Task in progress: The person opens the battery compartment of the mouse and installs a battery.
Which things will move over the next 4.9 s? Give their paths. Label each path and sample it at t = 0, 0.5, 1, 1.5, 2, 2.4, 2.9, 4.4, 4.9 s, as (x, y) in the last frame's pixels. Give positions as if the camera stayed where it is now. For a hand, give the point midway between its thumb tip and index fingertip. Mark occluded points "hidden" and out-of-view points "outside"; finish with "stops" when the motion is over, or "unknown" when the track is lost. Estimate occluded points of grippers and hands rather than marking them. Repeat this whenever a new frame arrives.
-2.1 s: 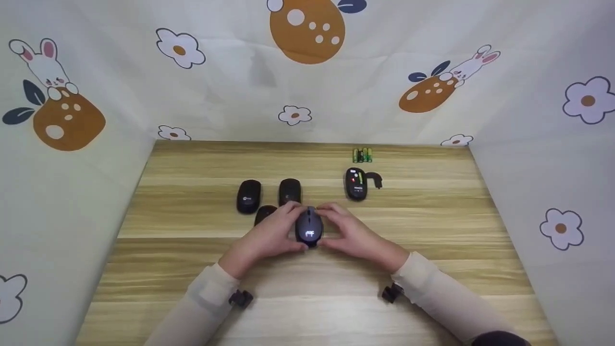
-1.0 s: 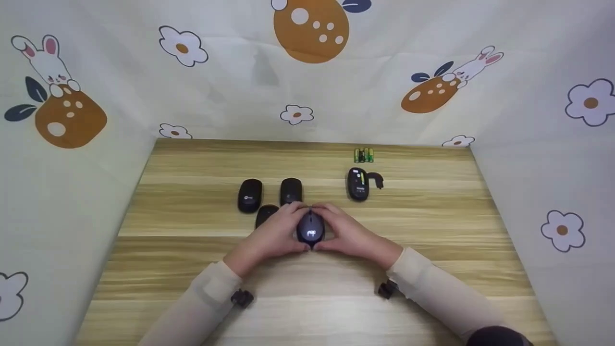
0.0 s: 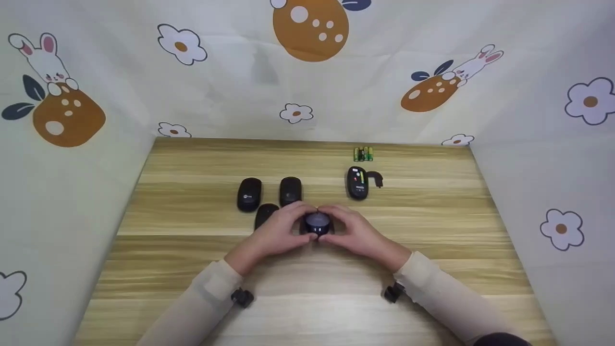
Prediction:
blue-gray wireless mouse: (317, 224) (319, 222) (321, 217) (323, 214) (325, 215) (325, 219) (326, 223) (328, 224) (330, 226)
left hand: (313, 227) (311, 226) (313, 221) (316, 218) (318, 210) (319, 212) (321, 213) (324, 215) (325, 218)
right hand: (314, 227) (318, 227) (322, 223) (323, 218) (325, 212) (324, 214) (324, 215) (328, 211) (331, 204)

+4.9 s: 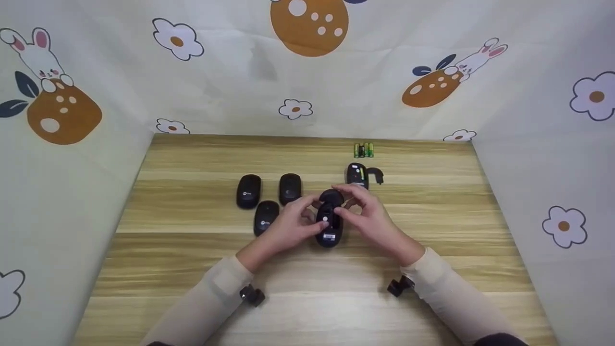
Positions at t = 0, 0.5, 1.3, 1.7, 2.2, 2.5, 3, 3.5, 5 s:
black battery cover: (332, 198) (338, 191) (359, 182) (371, 178) (380, 173) (385, 171) (390, 170) (393, 169) (393, 174)
right hand: (331, 201) (338, 193) (359, 185) (370, 181) (379, 176) (383, 174) (388, 172) (392, 172) (394, 175)

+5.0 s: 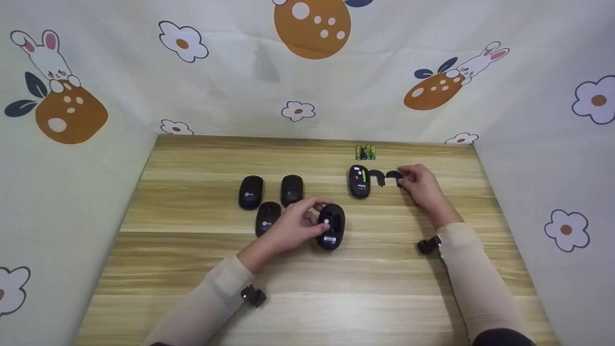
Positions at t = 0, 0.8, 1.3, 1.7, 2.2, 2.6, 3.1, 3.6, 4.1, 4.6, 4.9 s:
green AA battery: (373, 152) (373, 152) (373, 152) (373, 152) (372, 152) (374, 150) (377, 151) (378, 152) (376, 155) (370, 164) (364, 171)
right hand: (396, 177) (396, 173) (386, 159) (374, 154) (368, 152) (367, 155) (373, 155) (374, 153) (372, 155) (366, 166) (361, 173)

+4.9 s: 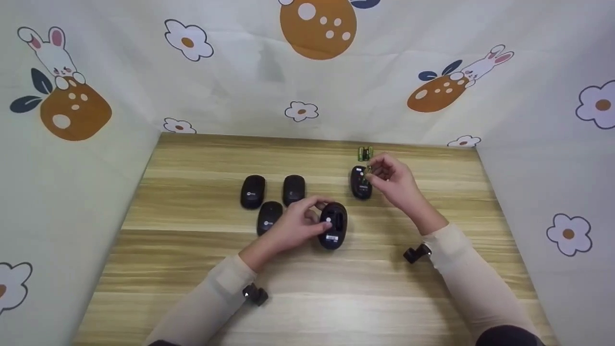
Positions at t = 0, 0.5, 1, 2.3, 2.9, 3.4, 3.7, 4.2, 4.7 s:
green AA battery: (367, 172) (359, 185) (345, 203) (341, 216) stops
right hand: (363, 174) (356, 186) (343, 202) (336, 216) (335, 214) (335, 216) (337, 216) (339, 215) (339, 210)

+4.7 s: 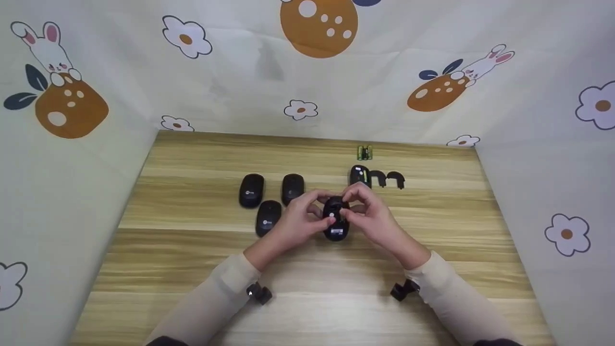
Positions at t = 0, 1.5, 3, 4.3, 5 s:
blue-gray wireless mouse: (335, 219) (332, 212) (338, 189) (339, 180) (339, 181)
green AA battery: (342, 210) (337, 205) (342, 182) (343, 173) (343, 174)
left hand: (331, 211) (326, 200) (331, 192) (334, 184) (334, 187)
right hand: (339, 209) (332, 217) (338, 192) (337, 183) (337, 185)

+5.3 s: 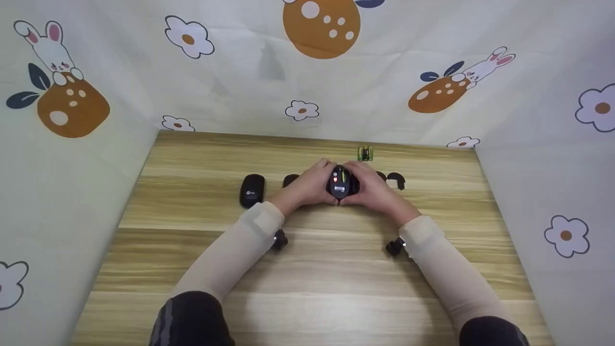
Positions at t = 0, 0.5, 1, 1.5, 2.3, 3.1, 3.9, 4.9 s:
black wireless mouse: (289, 181) (289, 181) (289, 181) (289, 181) (289, 181) (295, 191) (311, 196) (330, 209)
left hand: (335, 188) (335, 187) (325, 182) (301, 184) (288, 190) (292, 194) (306, 196) (321, 210)
right hand: (337, 187) (339, 186) (337, 186) (320, 187) (295, 192) (294, 195) (311, 196) (327, 214)

